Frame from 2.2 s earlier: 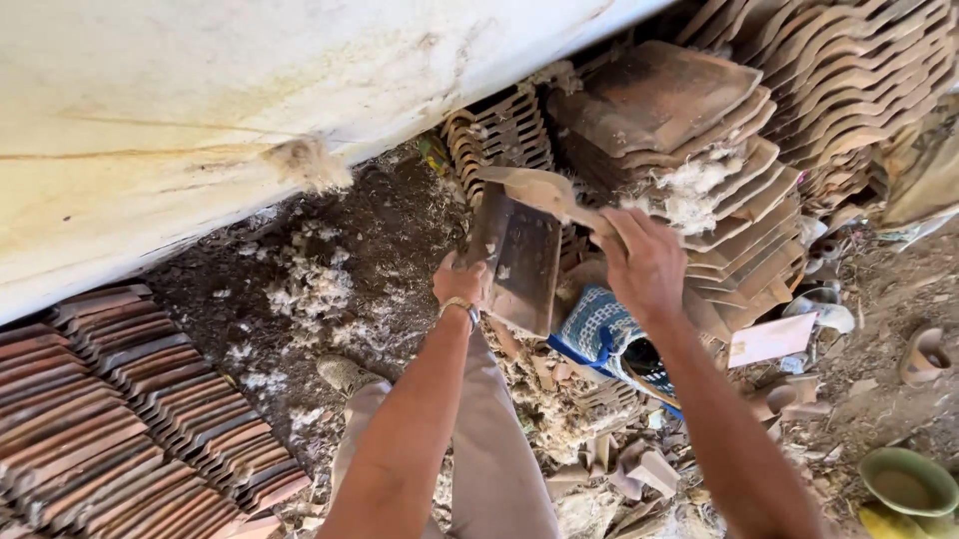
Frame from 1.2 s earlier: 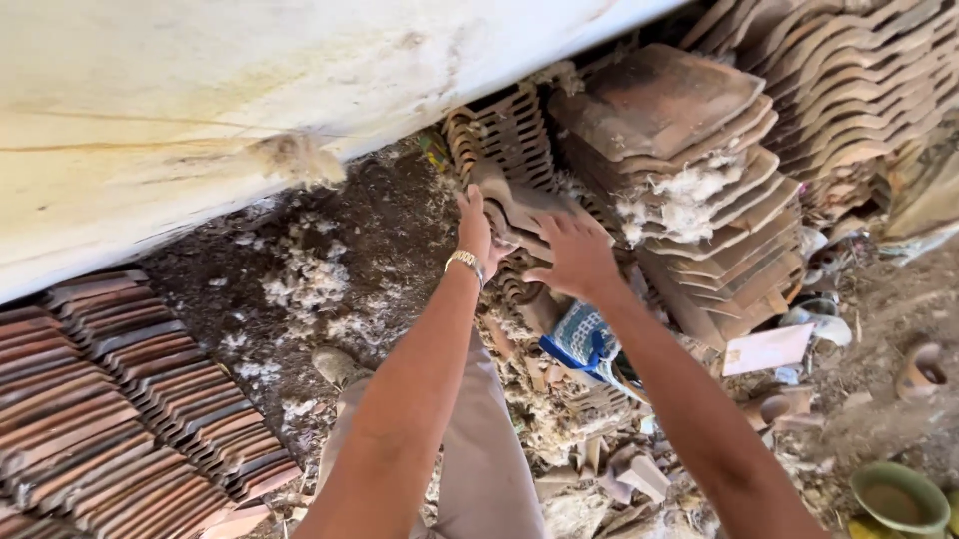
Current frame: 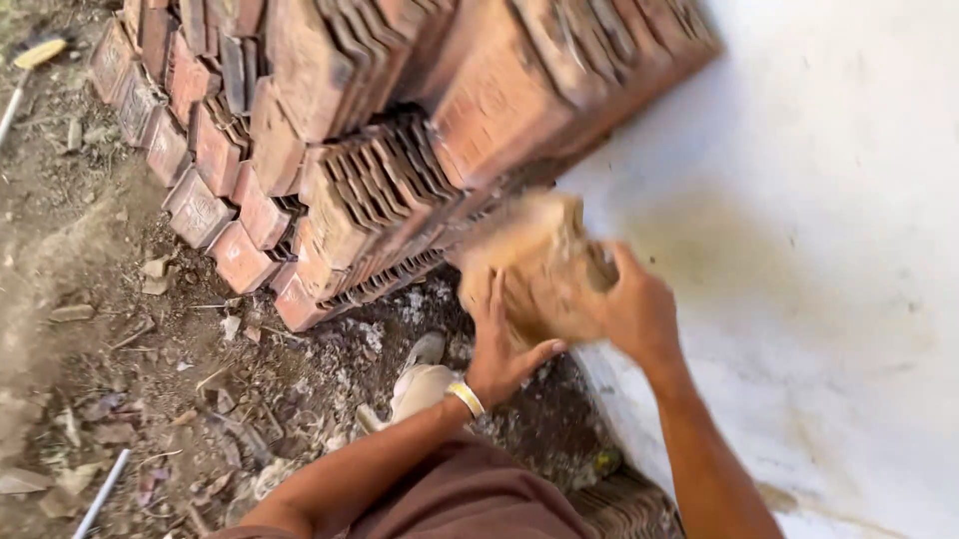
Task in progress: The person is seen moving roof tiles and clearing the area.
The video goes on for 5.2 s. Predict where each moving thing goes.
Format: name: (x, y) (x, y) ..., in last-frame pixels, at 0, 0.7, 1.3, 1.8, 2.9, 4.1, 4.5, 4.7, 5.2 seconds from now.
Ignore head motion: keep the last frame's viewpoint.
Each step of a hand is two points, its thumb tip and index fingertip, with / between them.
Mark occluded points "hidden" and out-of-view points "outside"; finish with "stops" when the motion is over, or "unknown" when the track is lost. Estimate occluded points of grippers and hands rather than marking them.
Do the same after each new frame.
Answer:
pair of clay roof tiles: (532, 269) (406, 25) (476, 21) (502, 44) (502, 44) hidden hidden hidden hidden
left hand: (555, 340)/(494, 268) (508, 185)/(451, 92) (510, 184)/(462, 88) (547, 199)/(512, 122) (608, 65)/outside outside outside outside outside
right hand: (562, 290)/(596, 247) (500, 87)/(524, 38) (594, 130)/(579, 120) (649, 206)/(638, 206) (661, 15)/outside outside outside outside outside

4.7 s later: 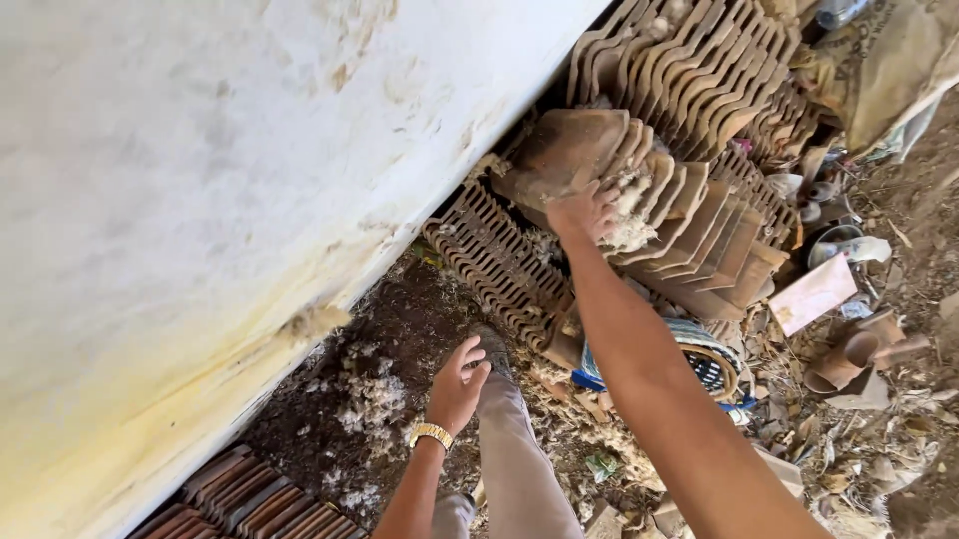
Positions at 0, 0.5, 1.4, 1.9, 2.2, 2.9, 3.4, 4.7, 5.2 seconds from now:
pair of orange-brown roof tiles: (562, 154) (550, 138) (456, 325) outside outside outside outside outside outside
left hand: (486, 364)/(475, 337) (515, 300)/(494, 266) (456, 424)/(392, 386) outside outside outside outside outside outside
right hand: (554, 198)/(600, 176) (549, 152)/(594, 149) (476, 337)/(502, 318) outside outside outside outside outside outside

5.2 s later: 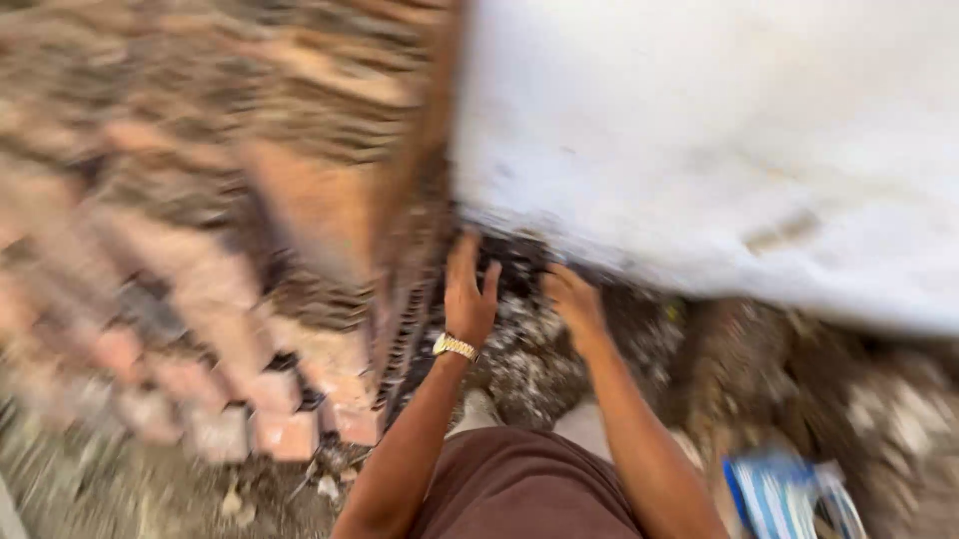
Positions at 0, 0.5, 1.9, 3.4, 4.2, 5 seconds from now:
pair of reddish clay roof tiles: (868, 375) (868, 375) (884, 379) (904, 334) (904, 343) (893, 345)
clump of white fluff: hidden hidden hidden (894, 317) (786, 312) (741, 316)
left hand: (496, 266)/(475, 234) (710, 336)/(715, 321) (837, 367)/(822, 358) (854, 322)/(854, 297) (830, 331)/(834, 313) (860, 350)/(872, 351)
right hand: (548, 276)/(551, 265) (725, 341)/(721, 335) (903, 397)/(906, 421) (890, 331)/(923, 327) (913, 378)/(922, 352) (930, 347)/(939, 358)

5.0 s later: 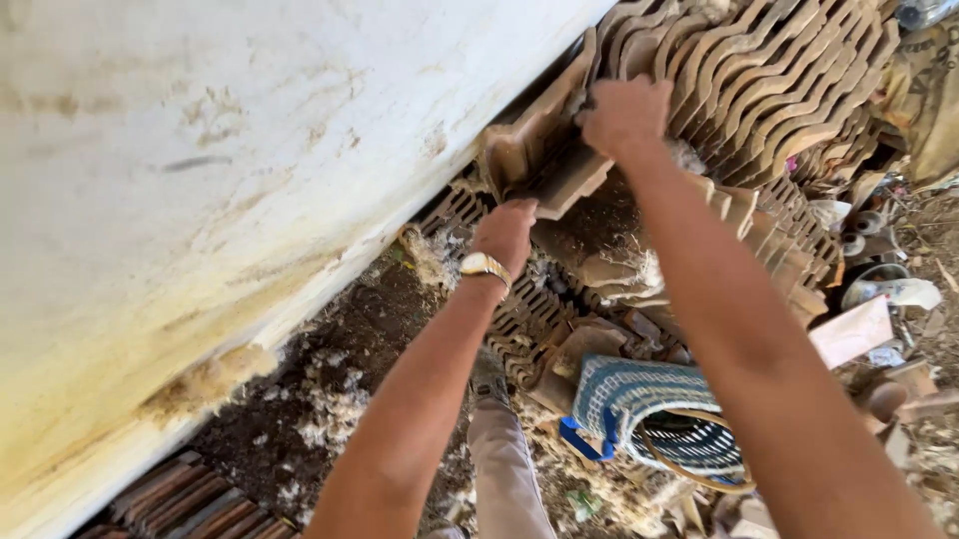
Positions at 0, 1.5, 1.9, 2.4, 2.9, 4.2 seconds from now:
pair of reddish clay roof tiles: (554, 142) (476, 267) outside outside outside outside
left hand: (522, 229)/(536, 206) (392, 496)/(384, 474) outside outside outside outside
right hand: (577, 123)/(601, 118) (480, 307)/(440, 275) outside outside outside outside

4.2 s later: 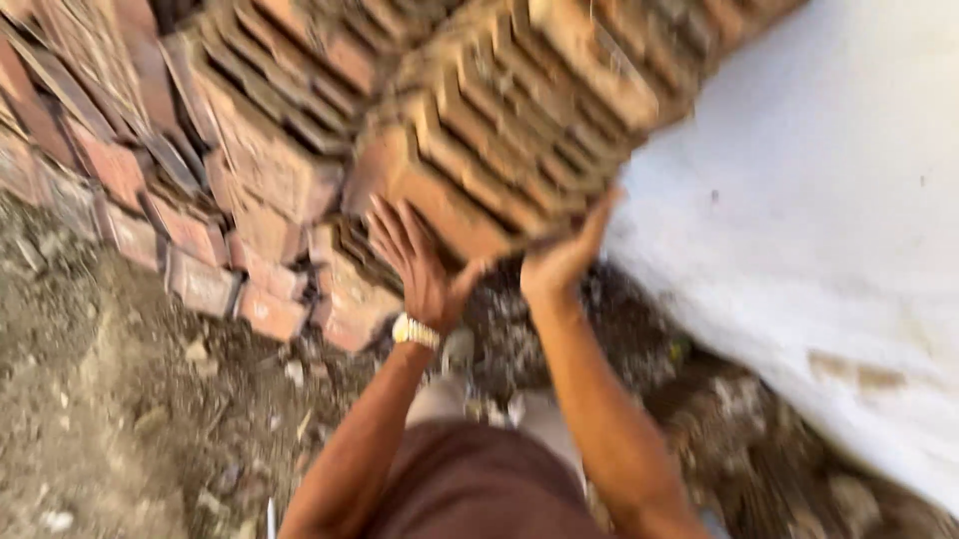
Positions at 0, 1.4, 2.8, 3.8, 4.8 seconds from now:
left hand: (491, 260)/(398, 202) (527, 264)/(424, 196) (571, 146)/(558, 73) (580, 266)/(513, 214) (745, 483)/(754, 468)
right hand: (609, 198)/(575, 159) (705, 148)/(708, 78) (584, 46)/outside (624, 333)/(652, 298) (750, 483)/(752, 476)

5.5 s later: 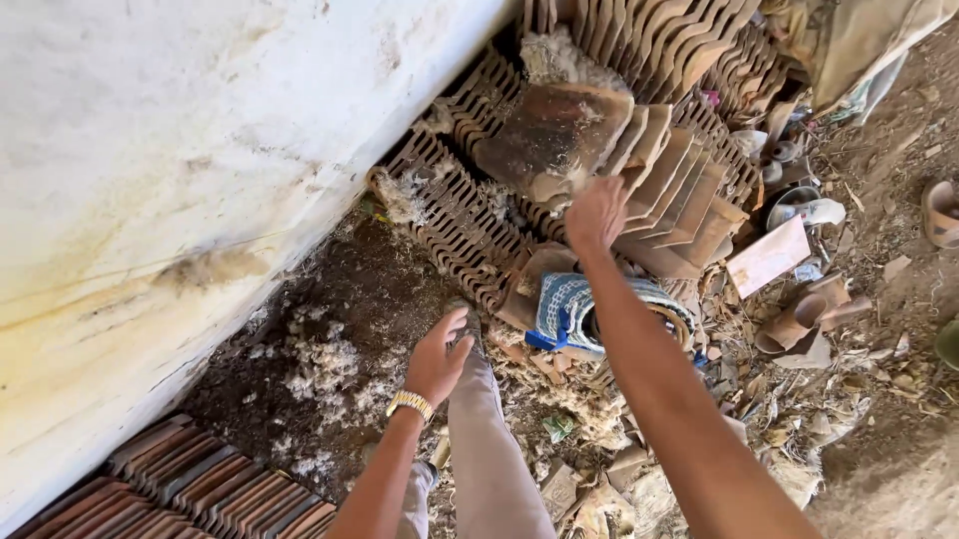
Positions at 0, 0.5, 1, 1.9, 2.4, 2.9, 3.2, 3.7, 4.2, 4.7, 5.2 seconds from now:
pair of dirty brown roof tiles: (554, 138) (562, 149) (522, 106) (522, 106) (527, 97) (519, 142) (394, 237) (239, 449) outside outside outside
clump of beige fluff: hidden hidden hidden hidden hidden hidden hidden (400, 402) (315, 481) (322, 520) (322, 520)
left hand: (469, 342)/(463, 315) (446, 342)/(436, 318) (425, 355)/(415, 333) (418, 367)/(408, 350) (418, 367)/(408, 353) (419, 424)/(409, 402) (365, 458)/(367, 434) outside outside outside outside
right hand: (576, 198)/(592, 188) (594, 174)/(632, 162) (504, 129)/(555, 83) (536, 99)/(497, 61) (524, 92)/(498, 81) (502, 184)/(476, 173) (404, 302)/(383, 253) outside outside outside outside

